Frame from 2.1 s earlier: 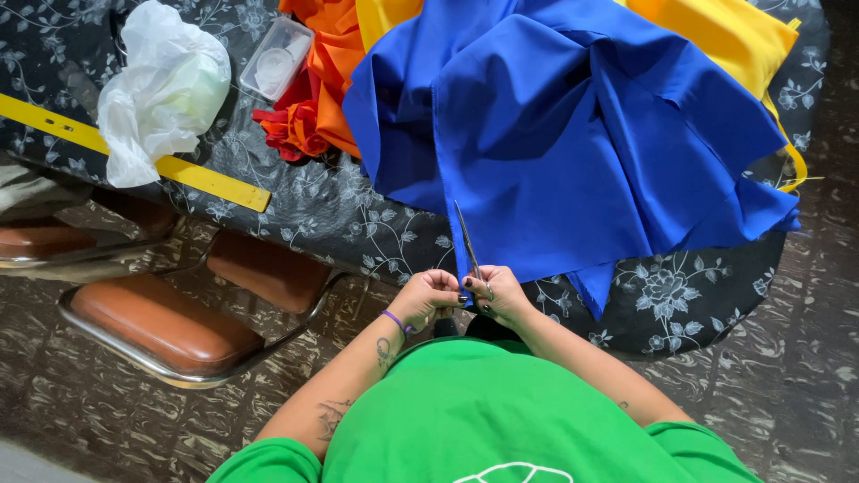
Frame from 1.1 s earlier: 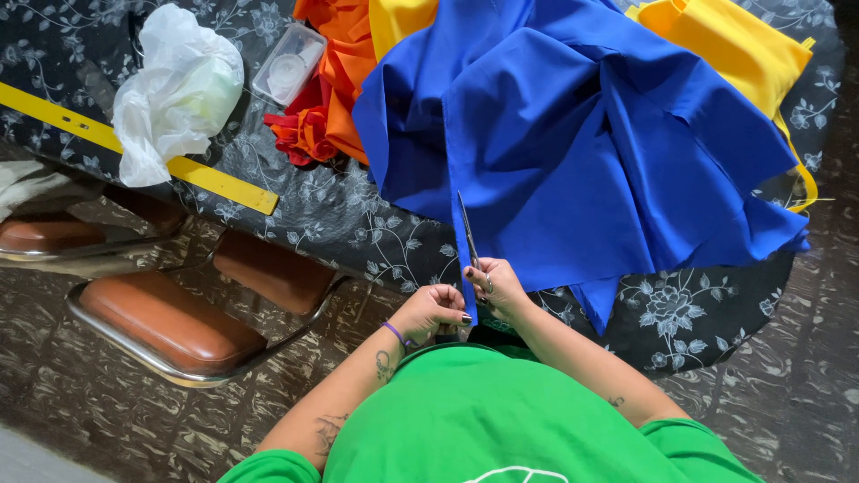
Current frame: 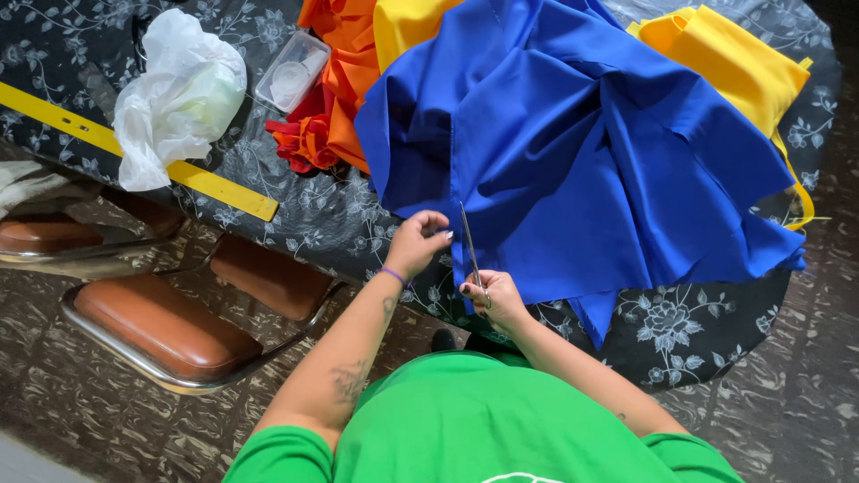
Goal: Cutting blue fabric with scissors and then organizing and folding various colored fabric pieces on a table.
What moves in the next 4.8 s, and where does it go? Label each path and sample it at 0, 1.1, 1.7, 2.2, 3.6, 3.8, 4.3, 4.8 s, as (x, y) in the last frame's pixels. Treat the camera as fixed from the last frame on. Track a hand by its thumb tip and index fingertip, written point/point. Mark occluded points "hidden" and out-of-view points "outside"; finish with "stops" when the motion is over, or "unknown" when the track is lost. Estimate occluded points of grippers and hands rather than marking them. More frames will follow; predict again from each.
metal scissors: (475, 263) (479, 255) (480, 249) (480, 247) (481, 241) (481, 241) (484, 253) (494, 258)
large blue fabric: (570, 158) (556, 153) stops
left hand: (452, 238)/(450, 223) (466, 236)/(463, 217) (469, 242)/(465, 221) (472, 246)/(468, 225) (472, 257)/(467, 236) (473, 259)/(468, 237) (463, 228)/(462, 221) (474, 203)/(471, 173)
right hand: (458, 282)/(467, 288) (464, 274)/(468, 279) (467, 267)/(469, 277) (465, 263)/(471, 274) (469, 254)/(468, 263) (467, 257)/(468, 265) (466, 270)/(477, 280) (478, 281)/(493, 290)

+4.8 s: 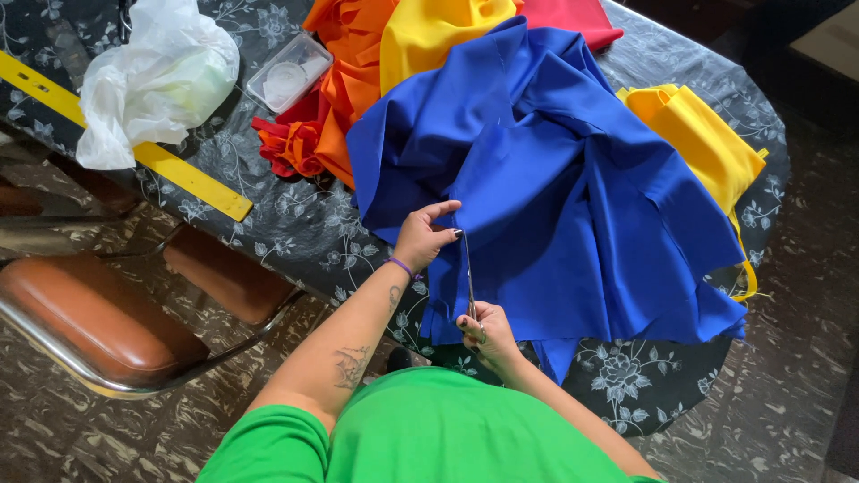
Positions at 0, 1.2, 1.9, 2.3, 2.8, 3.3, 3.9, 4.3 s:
metal scissors: (471, 293) (464, 278) (462, 265) (463, 268) (465, 271) (461, 256) stops
left hand: (458, 234)/(459, 205) (454, 246)/(448, 206) (455, 252)/(449, 204) (456, 253)/(449, 203) (448, 218)/(445, 187) (448, 225)/(444, 184) (448, 226)/(444, 185) (443, 213)/(441, 190)
right hand: (452, 314)/(466, 324) (448, 297)/(454, 304) (451, 281)/(451, 289) (445, 285)/(453, 292) (449, 295)/(456, 302) (454, 280)/(449, 284) (447, 281)/(453, 287) (448, 283)/(455, 289)

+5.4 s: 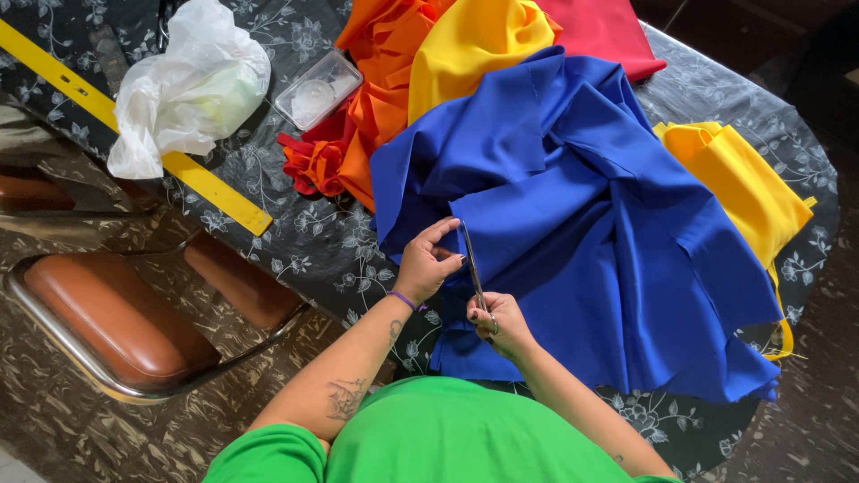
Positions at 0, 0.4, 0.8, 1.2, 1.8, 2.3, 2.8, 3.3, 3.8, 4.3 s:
metal scissors: (476, 279) (475, 273) (474, 270) (473, 270) (474, 273) (489, 322) (443, 334) (450, 273) (350, 189) (304, 141)
thin blue fabric strip: hidden hidden hidden hidden (453, 249) (295, 128) (346, 229) (440, 235) (379, 231) (353, 219)
left hand: (462, 258)/(458, 221) (463, 266)/(459, 224) (464, 267)/(457, 225) (462, 268)/(455, 225) (452, 269)/(450, 226) (217, 14)/(221, 1) (361, 186)/(362, 173) (418, 221)/(413, 200) (377, 192)/(381, 194) (313, 155)/(319, 163)
right hand: (463, 308)/(471, 313) (464, 298)/(469, 303) (465, 294)/(466, 297) (459, 292)/(465, 296) (455, 301)/(465, 303) (466, 350)/(483, 336) (423, 364)/(459, 370) (423, 280)/(428, 252) (376, 241)/(377, 232) (359, 212)/(359, 193)

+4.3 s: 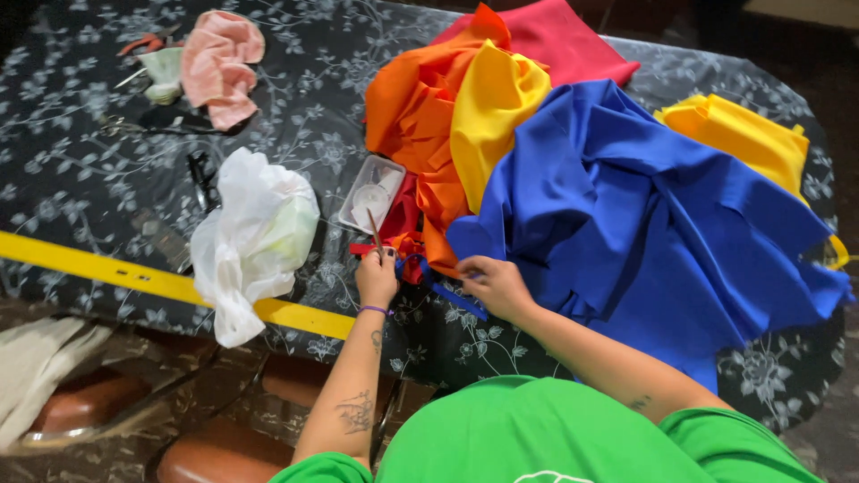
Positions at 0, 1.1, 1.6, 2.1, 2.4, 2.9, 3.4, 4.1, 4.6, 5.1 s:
metal scissors: (377, 241) (406, 289) stops
large blue fabric: (631, 228) (644, 235) (614, 226) (614, 225) (609, 226) (597, 232) (578, 239) (568, 236) (580, 230) (662, 238)
loose yellow fabric piece: (494, 114) (494, 114) (494, 114) (494, 114) (494, 114) (494, 114) (494, 114) (494, 114) (494, 114) (551, 193)
left hand: (388, 250)/(393, 254) (564, 243)/(557, 235) (515, 198)/(521, 157) (604, 278)/(583, 203) (625, 264)/(623, 191) (660, 242)/(666, 236) (646, 243)/(652, 246) (593, 223)/(598, 219) (471, 179)/(468, 179) (639, 308)/(658, 307)
right hand: (464, 285)/(457, 269) (576, 296)/(585, 285) (682, 256)/(687, 250) (705, 277)/(694, 259) (716, 260)/(715, 255) (713, 203)/(753, 172) (629, 240)/(628, 243) (690, 206)/(693, 209) (633, 233)/(642, 213) (639, 213)/(628, 187)

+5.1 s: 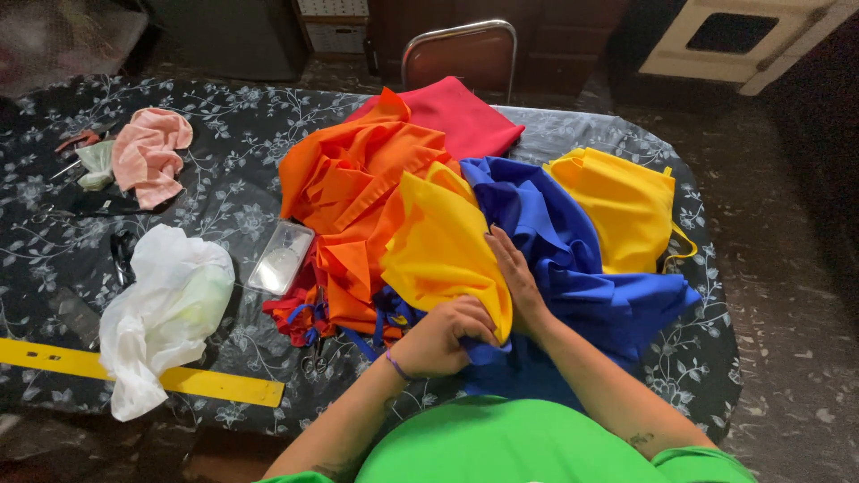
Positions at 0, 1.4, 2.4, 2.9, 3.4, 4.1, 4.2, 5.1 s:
large blue fabric: (550, 282) (563, 371) (535, 333) (536, 327) (529, 326) (525, 332) (526, 332) (566, 340)
loose yellow fabric piece: (446, 248) (494, 195) (499, 213) (504, 210) (499, 212) (503, 218) (503, 218) (489, 238)
left hand: (483, 352)/(496, 349) (438, 370)/(444, 365) (446, 376)/(458, 367) (437, 351)/(446, 344) (441, 357)/(450, 352) (446, 356)/(455, 351) (446, 359)/(455, 353) (431, 323)/(444, 314)
right hand: (496, 262)/(490, 239) (583, 221)/(583, 199) (529, 215)/(541, 188) (545, 314)/(558, 297) (505, 303)/(499, 292) (551, 288)/(563, 266) (537, 292)/(551, 267) (529, 322)/(530, 314)

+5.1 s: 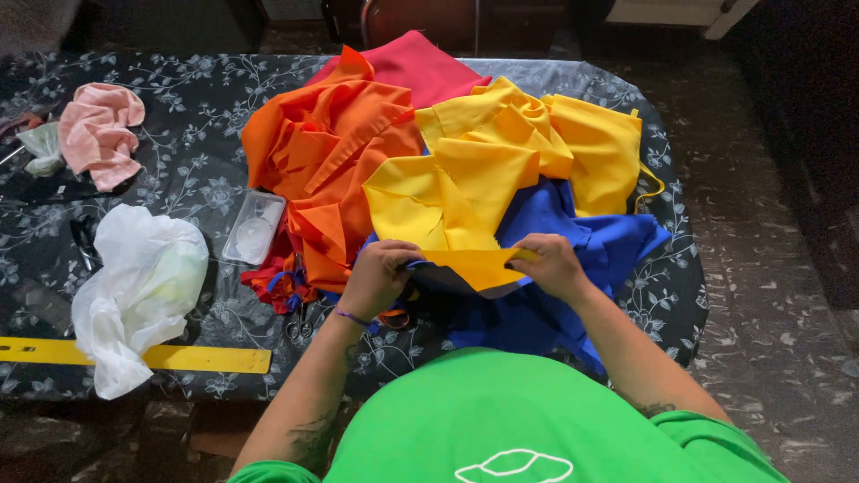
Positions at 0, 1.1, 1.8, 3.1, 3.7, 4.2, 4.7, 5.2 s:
large blue fabric: (544, 275) (546, 291) (543, 307) (540, 299) (542, 324) (548, 264) (546, 290) (548, 267)
loose yellow fabric piece: (463, 188) (461, 182) (500, 203) (547, 209) (564, 225) (568, 163) (528, 196) (548, 164)
left hand: (412, 272)/(424, 262) (470, 285)/(468, 276) (493, 297)/(498, 287) (431, 285)/(423, 292) (512, 307)/(524, 272) (418, 107)/(407, 126) (454, 291)/(464, 263) (391, 166)/(394, 179)
right hand: (507, 264)/(508, 256) (473, 276)/(470, 275) (654, 230)/(659, 228) outside (851, 217)/(843, 225) (832, 169)/(858, 163) (714, 204)/(724, 196) (760, 169)/(768, 161)

